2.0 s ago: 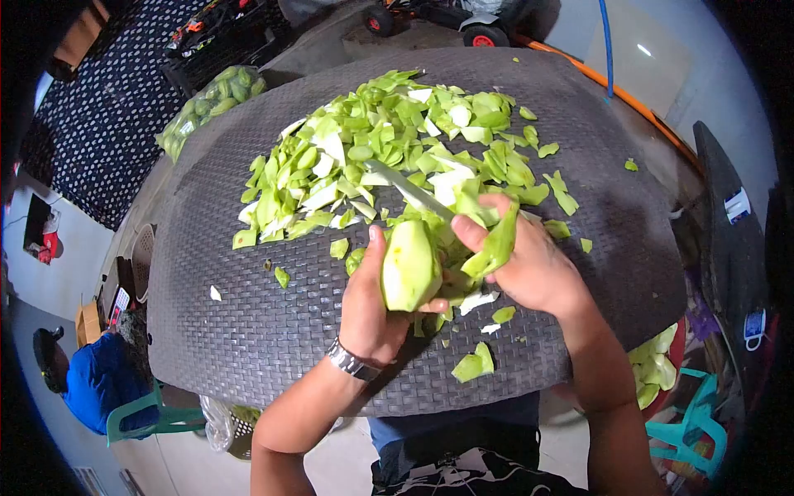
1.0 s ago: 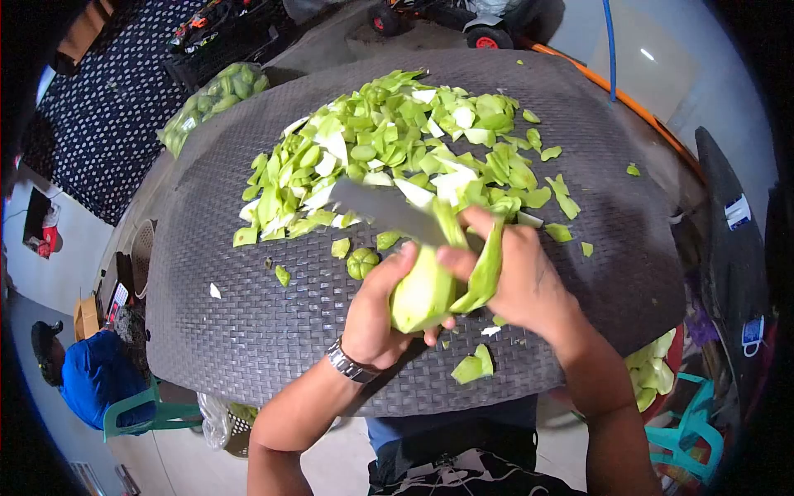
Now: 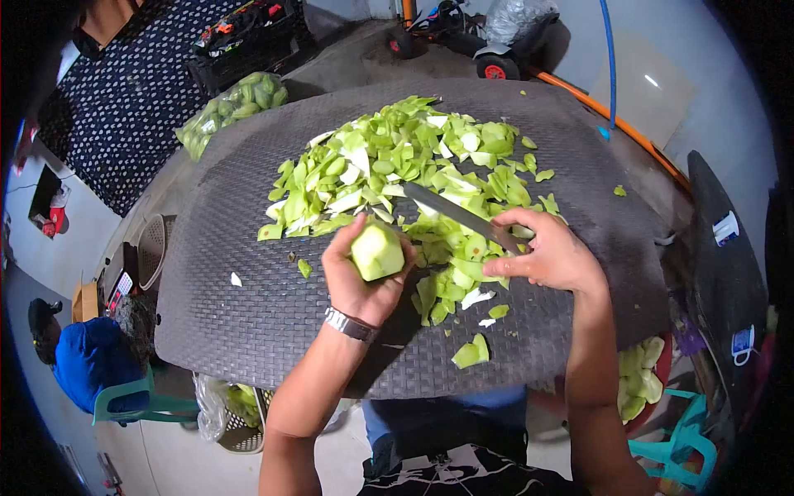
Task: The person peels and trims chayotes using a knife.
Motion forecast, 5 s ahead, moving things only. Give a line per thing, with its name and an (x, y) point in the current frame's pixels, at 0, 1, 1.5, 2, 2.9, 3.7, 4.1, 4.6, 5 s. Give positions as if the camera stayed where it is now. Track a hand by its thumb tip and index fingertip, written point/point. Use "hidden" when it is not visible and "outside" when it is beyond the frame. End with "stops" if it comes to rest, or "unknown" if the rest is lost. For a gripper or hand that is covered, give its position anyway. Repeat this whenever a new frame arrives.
kitchen knife with dark handle: (478, 226) (435, 370) (441, 369) (436, 361) (473, 351) (474, 329) (480, 310) (556, 258) (489, 343)
peeled chayote: (377, 252) (443, 344) (448, 360) (440, 360) (451, 347) (455, 338) (446, 352) (456, 337) (432, 345)
left hand: (353, 212)/(379, 221) (419, 303)/(447, 306) (414, 325)/(439, 328) (398, 342)/(436, 312) (440, 382)/(440, 325) (465, 340)/(437, 301) (458, 345)/(427, 324) (473, 349)/(447, 317) (421, 323)/(435, 314)
right hand: (486, 263)/(503, 234) (456, 411)/(475, 328) (458, 407)/(465, 334) (430, 402)/(466, 335) (484, 367)/(485, 353) (496, 345)/(502, 334) (503, 329)/(516, 317) (551, 292)/(554, 275) (487, 381)/(510, 344)

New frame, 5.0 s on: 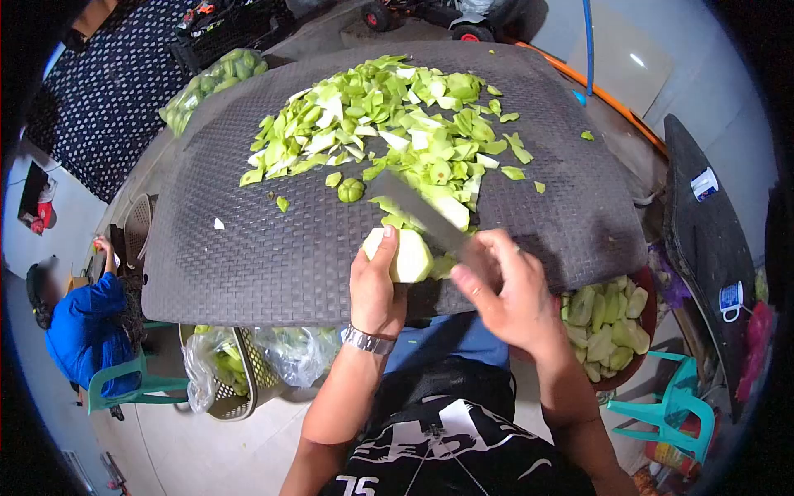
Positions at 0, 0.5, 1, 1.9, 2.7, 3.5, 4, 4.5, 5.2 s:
kitchen knife with dark handle: (453, 238) (404, 290) (456, 188) (415, 315) (410, 298) (435, 285) (431, 292) (436, 291) (441, 278)
peeled chayote: (401, 254) (415, 265) (387, 277) (373, 259) (377, 268) (364, 254) (378, 255) (389, 246) (373, 240)
left hand: (388, 229)/(402, 226) (389, 252)/(401, 249) (342, 249)/(379, 244) (323, 233)/(363, 232) (324, 247)/(369, 240) (320, 219)/(361, 216) (333, 215)/(387, 221) (350, 206)/(394, 215) (339, 201)/(375, 212)
right hand: (454, 275)/(475, 242) (408, 317)/(439, 251) (480, 185)/(488, 194) (424, 337)/(446, 327) (421, 322)/(442, 308) (446, 319)/(450, 265) (440, 328)/(441, 273) (440, 320)/(442, 280) (446, 298)/(431, 272)

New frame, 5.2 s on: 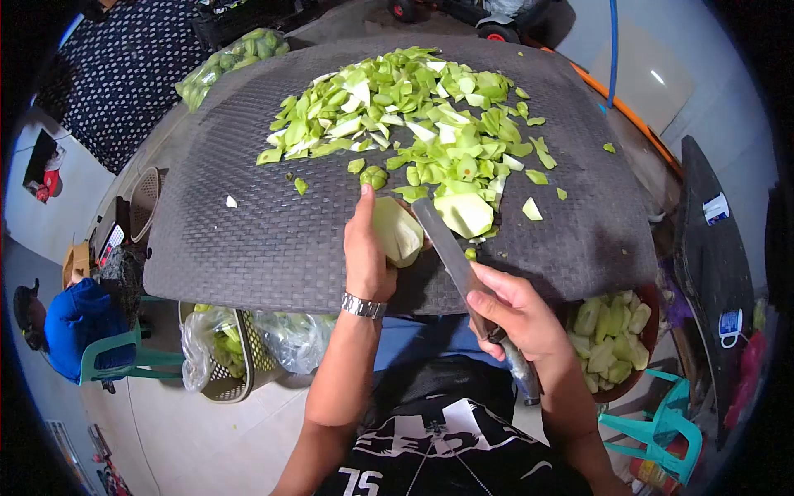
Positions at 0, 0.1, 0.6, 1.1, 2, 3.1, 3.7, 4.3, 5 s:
kitchen knife with dark handle: (465, 275) (471, 270) (455, 280) (454, 282) (449, 236) (448, 287) (447, 296) (427, 295) (423, 289)
peeled chayote: (397, 231) (399, 232) (390, 227) (394, 227) (409, 236) (381, 238) (390, 242) (380, 238) (382, 245)
left hand: (365, 188)/(401, 202) (376, 191)/(406, 199) (360, 201)/(386, 194) (363, 202)/(387, 193) (371, 196)/(406, 198) (344, 205)/(377, 197) (361, 206)/(395, 204) (335, 212)/(367, 207) (327, 233)/(368, 216)
right hand: (470, 297)/(453, 268) (475, 284)/(456, 255) (503, 321)/(475, 283) (503, 321)/(475, 283) (485, 267)/(477, 238) (467, 321)/(460, 267) (463, 326)/(446, 284) (477, 347)/(441, 303) (463, 339)/(431, 294)

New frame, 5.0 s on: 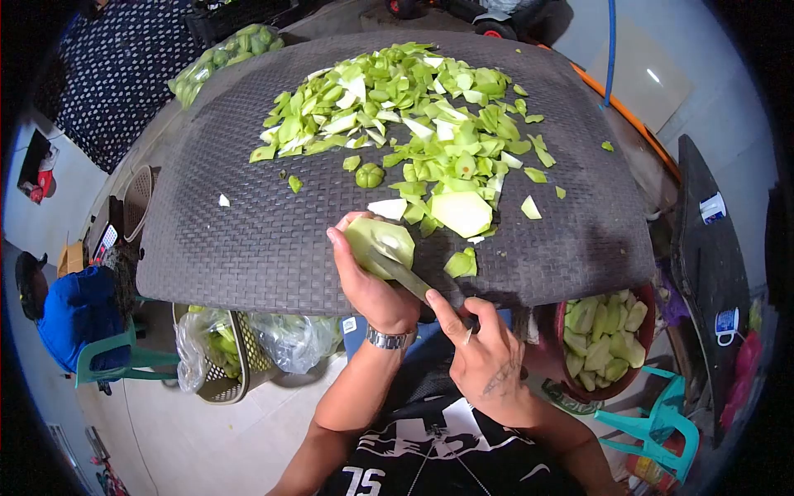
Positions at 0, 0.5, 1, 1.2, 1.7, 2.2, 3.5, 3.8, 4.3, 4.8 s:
kitchen knife with dark handle: (422, 290) (432, 292) (442, 278) (446, 288) (443, 301) (497, 246) (651, 324) (609, 311) (445, 259) (470, 184)
peeled chayote: (380, 246) (372, 230) (377, 235) (384, 236) (384, 235) (382, 233) hidden hidden hidden hidden
peeled chayote half: (462, 212) (462, 212) (462, 212) (462, 212) (462, 212) hidden (482, 218) (486, 222) (467, 252) (392, 253)
left hand: (322, 234)/(365, 216) (326, 210)/(363, 200) (336, 200)/(375, 199) (350, 198)/(388, 202) (348, 202)/(388, 202) (375, 210)/(383, 197) (489, 243)/(467, 197) (492, 238)/(474, 211) (469, 285)/(461, 263) (412, 263)/(389, 231)
right hand: (463, 340)/(431, 296) (447, 326)/(442, 275) (464, 312)/(457, 259) (463, 318)/(456, 266) (452, 318)/(435, 281) (501, 265)/(500, 223) (645, 328)/(654, 315) (570, 294)/(574, 273) (458, 282)/(479, 234) (498, 180)/(505, 192)

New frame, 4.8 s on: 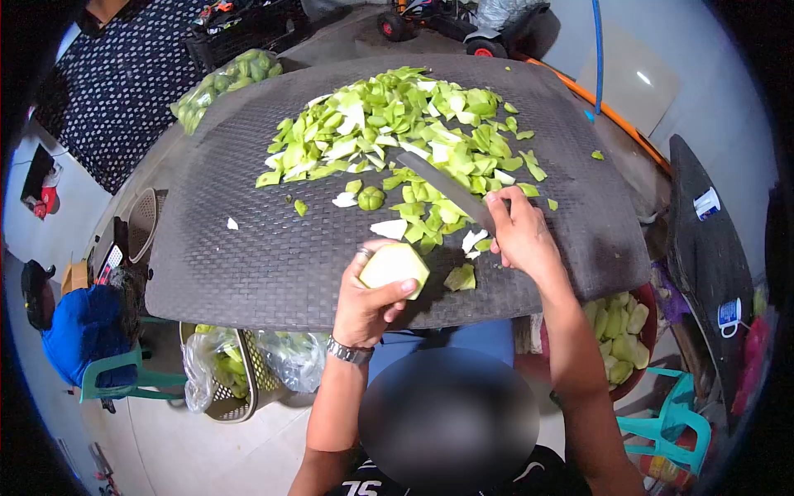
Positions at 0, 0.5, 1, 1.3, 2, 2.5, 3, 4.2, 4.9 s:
kitchen knife with dark handle: (465, 202) (492, 216) (439, 324) (431, 321) (439, 320) (428, 313) (432, 322) (462, 305) (463, 309)
peeled chayote half: (395, 269) (358, 264) (379, 247) (392, 248) (393, 253) (398, 268) (397, 257) (423, 257) (423, 261)
left hand: (414, 277)/(392, 249) (334, 245)/(368, 238) (332, 220)/(386, 210) (348, 218)/(401, 222) (344, 228)/(399, 230) (335, 266)/(399, 247) (344, 241)/(393, 230) (389, 223)/(435, 222) (390, 222)/(437, 230)
right hand: (491, 197)/(498, 208) (509, 203)/(476, 237) (448, 348)/(462, 324) (445, 347)/(460, 324) (448, 343)/(461, 328) (440, 339)/(457, 324) (447, 357)/(453, 341) (468, 344)/(476, 286) (472, 342)/(471, 289)

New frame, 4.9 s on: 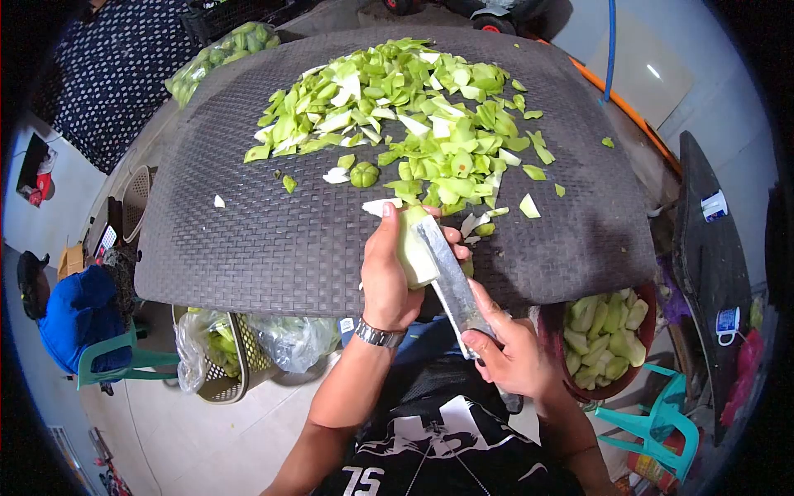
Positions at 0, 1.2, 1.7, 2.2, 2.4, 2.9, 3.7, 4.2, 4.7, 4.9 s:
kitchen knife with dark handle: (459, 300) (508, 239) (488, 261) (523, 269) (547, 321) (677, 323) (567, 239) (571, 227) stops
peeled chayote half: (417, 247) (411, 236) (445, 250) (491, 265) (538, 260) hidden hidden hidden hidden hidden
left hand: (382, 203)/(434, 212) (403, 210)/(420, 208) (429, 218)/(442, 207) (482, 249)/(501, 234) (474, 229)/(496, 211) (242, 179)/(226, 156) (296, 308)/(306, 306) (289, 189)/(288, 186) (290, 90)/(287, 89) (291, 101)/(286, 100)
right hand: (467, 337)/(469, 279) (505, 256)/(515, 211) (460, 288)/(480, 253) (503, 272)/(513, 260) (553, 274)/(546, 265) (662, 322)/(682, 329) (552, 257)/(547, 253) (555, 255)/(551, 253) (562, 253)/(553, 254) (561, 251)/(552, 252)

